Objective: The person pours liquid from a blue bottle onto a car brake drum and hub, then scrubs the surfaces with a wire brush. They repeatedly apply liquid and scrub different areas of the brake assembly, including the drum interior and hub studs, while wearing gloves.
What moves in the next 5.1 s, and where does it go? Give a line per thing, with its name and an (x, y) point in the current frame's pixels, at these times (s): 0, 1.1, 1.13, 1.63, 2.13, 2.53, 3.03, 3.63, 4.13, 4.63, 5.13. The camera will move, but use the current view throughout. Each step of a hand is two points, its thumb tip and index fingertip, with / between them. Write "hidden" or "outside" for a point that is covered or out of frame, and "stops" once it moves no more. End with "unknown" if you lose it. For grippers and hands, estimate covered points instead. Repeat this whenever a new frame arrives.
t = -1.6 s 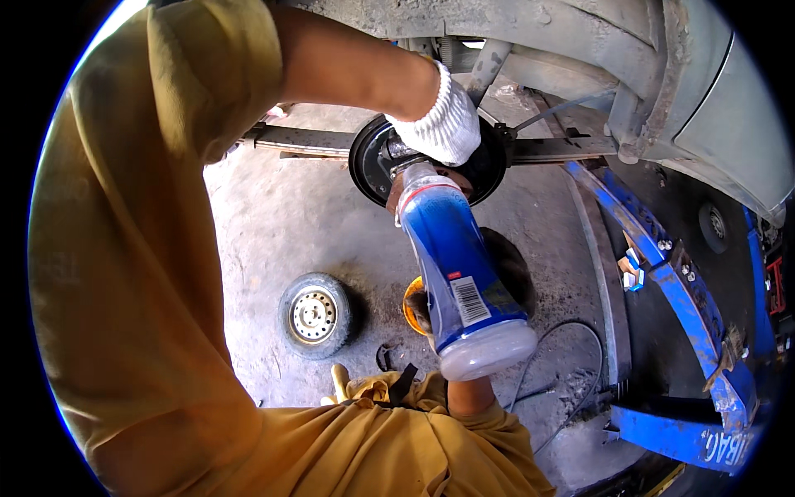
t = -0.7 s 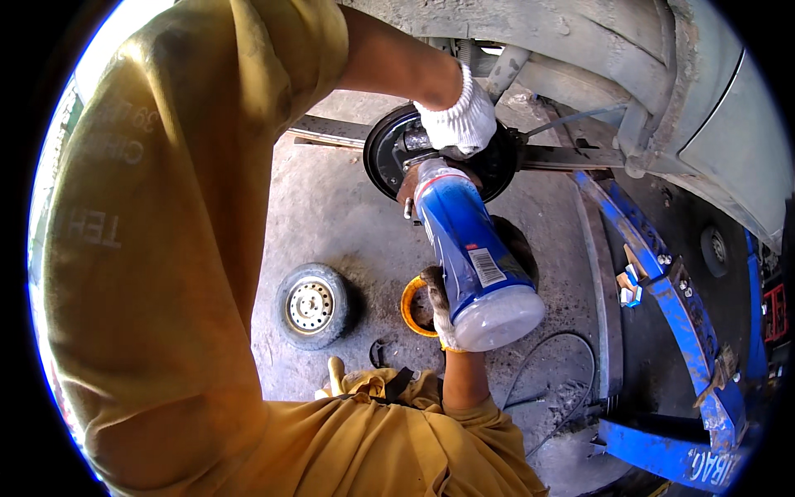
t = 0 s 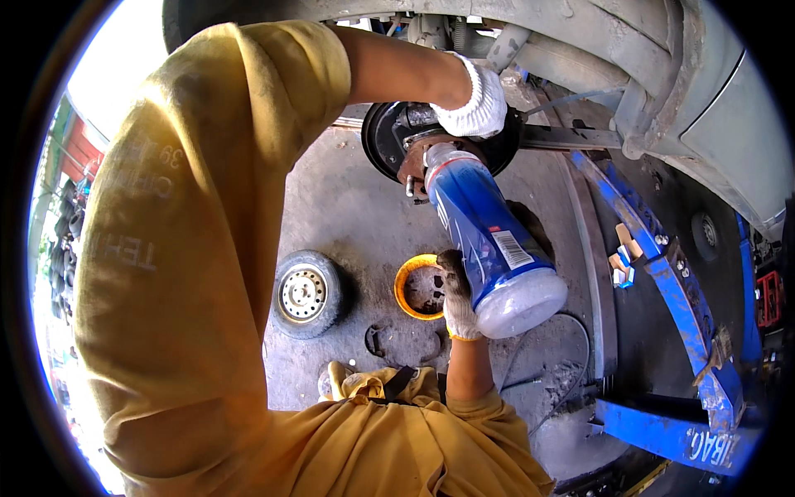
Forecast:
blue plastic bottle: (486, 236) (491, 230) (489, 231) (487, 230) (534, 217) (536, 216) (540, 220) (544, 216) (548, 216) (583, 249) (590, 254)
left hand: (464, 121)/(466, 116) (478, 119)/(489, 118) (478, 118)/(490, 118) (466, 107)/(486, 114) (466, 104)/(483, 105) (474, 103)/(485, 100) (466, 100)/(475, 95) (474, 97)/(482, 95) (468, 97)/(479, 96) (486, 103)/(491, 105) (433, 101)/(456, 107)
right hand: (483, 263)/(460, 234) (469, 251)/(473, 228) (470, 251)/(475, 229) (474, 236)/(489, 212) (477, 217)/(506, 183) (488, 220)/(530, 191) (498, 208)/(577, 205) (507, 206)/(582, 210) (501, 214)/(600, 208) (547, 252)/(619, 248) (558, 265)/(588, 227)

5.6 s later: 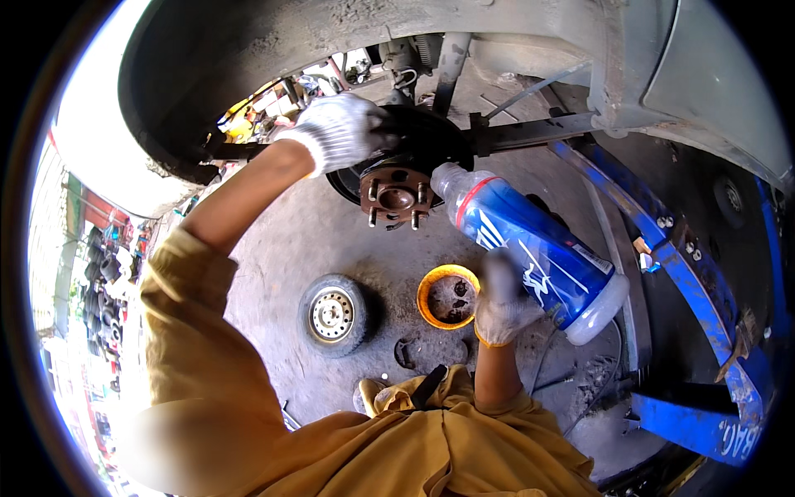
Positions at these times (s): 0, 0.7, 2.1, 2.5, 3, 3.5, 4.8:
blue plastic bottle: (532, 248) (519, 257) (478, 190) (468, 188) (487, 165) (424, 144) (428, 153)
left hand: (386, 140)/(377, 125) (382, 151)/(388, 141) (383, 174)/(364, 171) (382, 172)/(361, 185) (379, 173)/(363, 179) (371, 168)/(363, 175) (372, 173)/(364, 175)
right hand: (486, 271)/(528, 238) (473, 269)/(527, 232) (450, 200)/(516, 172) (441, 202)/(507, 173) (454, 163)/(505, 144) (409, 175)/(423, 139) (417, 200)/(422, 140)

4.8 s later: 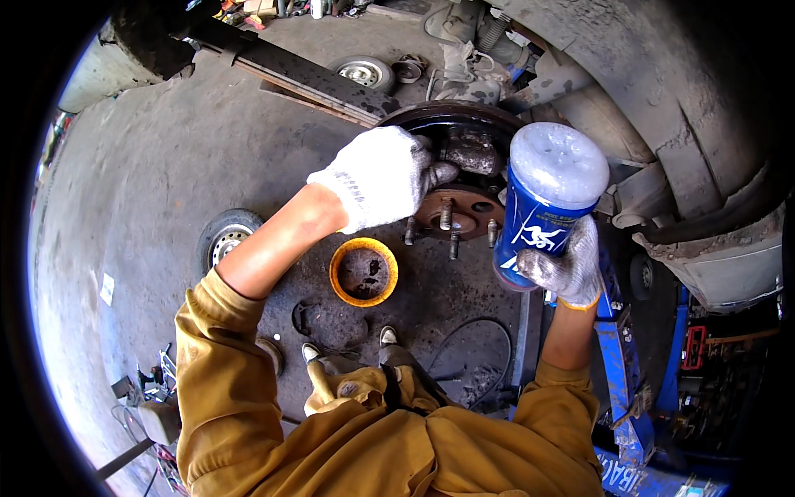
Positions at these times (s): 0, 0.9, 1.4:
right hand: (519, 261)/(531, 180) (540, 254)/(547, 170) (540, 259)/(545, 167)

